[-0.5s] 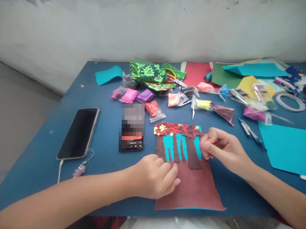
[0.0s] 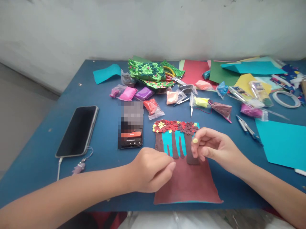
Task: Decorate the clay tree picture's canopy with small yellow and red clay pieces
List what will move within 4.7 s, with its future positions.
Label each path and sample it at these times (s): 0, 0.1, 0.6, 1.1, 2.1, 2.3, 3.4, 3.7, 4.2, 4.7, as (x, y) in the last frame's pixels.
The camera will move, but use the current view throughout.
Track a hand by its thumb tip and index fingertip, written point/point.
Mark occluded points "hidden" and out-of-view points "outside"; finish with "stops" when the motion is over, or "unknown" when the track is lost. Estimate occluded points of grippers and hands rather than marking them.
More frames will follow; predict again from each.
yellow clay lump: hidden hidden (155, 154) (156, 156) (160, 161) (161, 161) hidden hidden hidden hidden
small yellow clay piece: (195, 141) (188, 142) (177, 149) (173, 144) (177, 155) (181, 155) (197, 125) stops
left hand: (172, 163)/(168, 176) (170, 159)/(166, 175) (172, 150)/(179, 149) (172, 151)/(179, 155) (175, 157)/(176, 170) (175, 156)/(178, 168) (176, 167)/(176, 162) stops
right hand: (199, 151)/(196, 145) (200, 154)/(189, 145) (189, 155)/(177, 155) (180, 158)/(174, 146) (184, 156)/(178, 155) (186, 153)/(182, 155) (200, 125)/(200, 128) (199, 126)/(199, 128) stops

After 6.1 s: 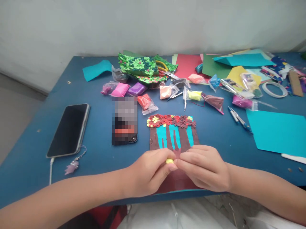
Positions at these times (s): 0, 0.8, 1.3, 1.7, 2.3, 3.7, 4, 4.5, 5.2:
yellow clay lump: (169, 162) hidden hidden (158, 156) hidden (144, 145) (148, 147) (151, 149) hidden
small yellow clay piece: hidden hidden hidden (180, 137) (187, 112) (164, 139) (169, 145) (170, 148) (192, 119)
left hand: (174, 165)/(176, 168) (162, 158)/(170, 165) (162, 159)/(170, 167) (163, 155)/(171, 161) (161, 154)/(172, 160) (160, 137)/(162, 140) (166, 141)/(167, 146) (169, 146)/(170, 149) (167, 154)/(166, 157)
right hand: (186, 169)/(177, 166) (192, 123)/(199, 128) (190, 129)/(204, 141) (180, 150)/(179, 138) (200, 128)/(185, 112) (187, 155)/(161, 144) (173, 151)/(167, 144) (169, 155)/(171, 153) (194, 120)/(198, 122)

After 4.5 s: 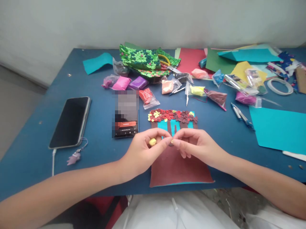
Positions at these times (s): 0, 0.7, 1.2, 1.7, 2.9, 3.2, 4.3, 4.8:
small yellow clay piece: (171, 141) (194, 114) (194, 114) (194, 114) (193, 115) (193, 114) (193, 115) (195, 116)
left hand: (171, 139)/(171, 142) (168, 147)/(167, 151) stops
right hand: (171, 148)/(173, 147) (196, 115)/(199, 118) (197, 113)/(197, 117) (197, 113)/(194, 117) (198, 113)/(195, 116) (207, 117)/(195, 115) (199, 123)/(194, 119) (201, 114)/(195, 114)

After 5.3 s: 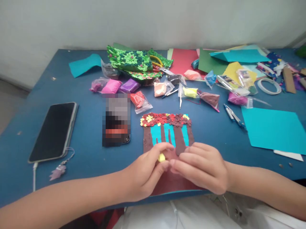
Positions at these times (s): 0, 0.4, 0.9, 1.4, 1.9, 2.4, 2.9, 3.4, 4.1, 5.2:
yellow clay lump: (162, 157) (166, 171) hidden hidden hidden hidden hidden hidden hidden (164, 163)
small yellow clay piece: hidden hidden hidden (196, 114) (196, 112) (192, 109) (187, 116) stops
left hand: (165, 161)/(175, 150) (171, 177)/(167, 182) (164, 171)/(163, 179) (170, 177)/(161, 170) (170, 179)/(162, 168) (169, 178)/(162, 167) (169, 177)/(162, 167) (168, 176)/(160, 167) (169, 176)/(162, 167) (166, 168)/(172, 165)
right hand: (180, 171)/(172, 164) (184, 181)/(171, 174) (189, 153)/(187, 159) (195, 111)/(202, 115) (194, 109)/(201, 111) (192, 109)/(192, 111) (189, 115)/(188, 118) (188, 116)/(187, 120) (191, 117)/(185, 116) (181, 150)/(176, 146)

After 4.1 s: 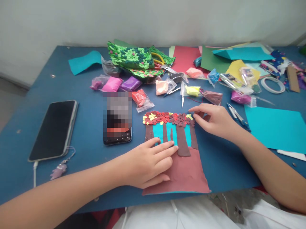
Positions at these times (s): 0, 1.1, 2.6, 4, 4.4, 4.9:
yellow clay lump: hidden (167, 162) (166, 168) (173, 167) (159, 141) (153, 155)
left hand: (172, 175)/(164, 166) (170, 168)/(175, 164) (166, 168)/(164, 172) (176, 168)/(169, 185) (162, 136)/(160, 151) (156, 160)/(139, 171)
right hand: (194, 115)/(188, 115) (185, 149)/(180, 145) (202, 109)/(197, 111) (184, 179)/(187, 175) (184, 167)/(185, 168) (184, 152)/(184, 155)

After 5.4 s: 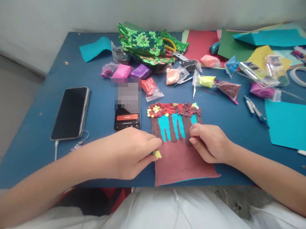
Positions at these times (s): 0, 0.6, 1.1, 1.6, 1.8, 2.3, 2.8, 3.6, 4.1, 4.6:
yellow clay lump: (157, 154) (158, 156) (166, 150) (179, 155) (180, 155) (173, 144) (173, 149) (180, 154) (179, 154) (178, 156)
left hand: (155, 154)/(153, 156) (151, 155)/(154, 159) (167, 146)/(158, 157) (182, 146)/(174, 162) (185, 148)/(178, 163) (183, 144)/(181, 150) (183, 147)/(172, 159) (185, 163)/(187, 161) (182, 159)/(182, 164) (181, 157)/(176, 166)
right hand: (193, 139)/(192, 142) (191, 138)/(191, 141) (189, 143)/(192, 143) (195, 154)/(186, 154) (194, 154)/(185, 155) (196, 151)/(188, 151) (197, 152)/(188, 149) (193, 154)/(195, 155) (195, 137)/(201, 143) (232, 100)/(208, 127)

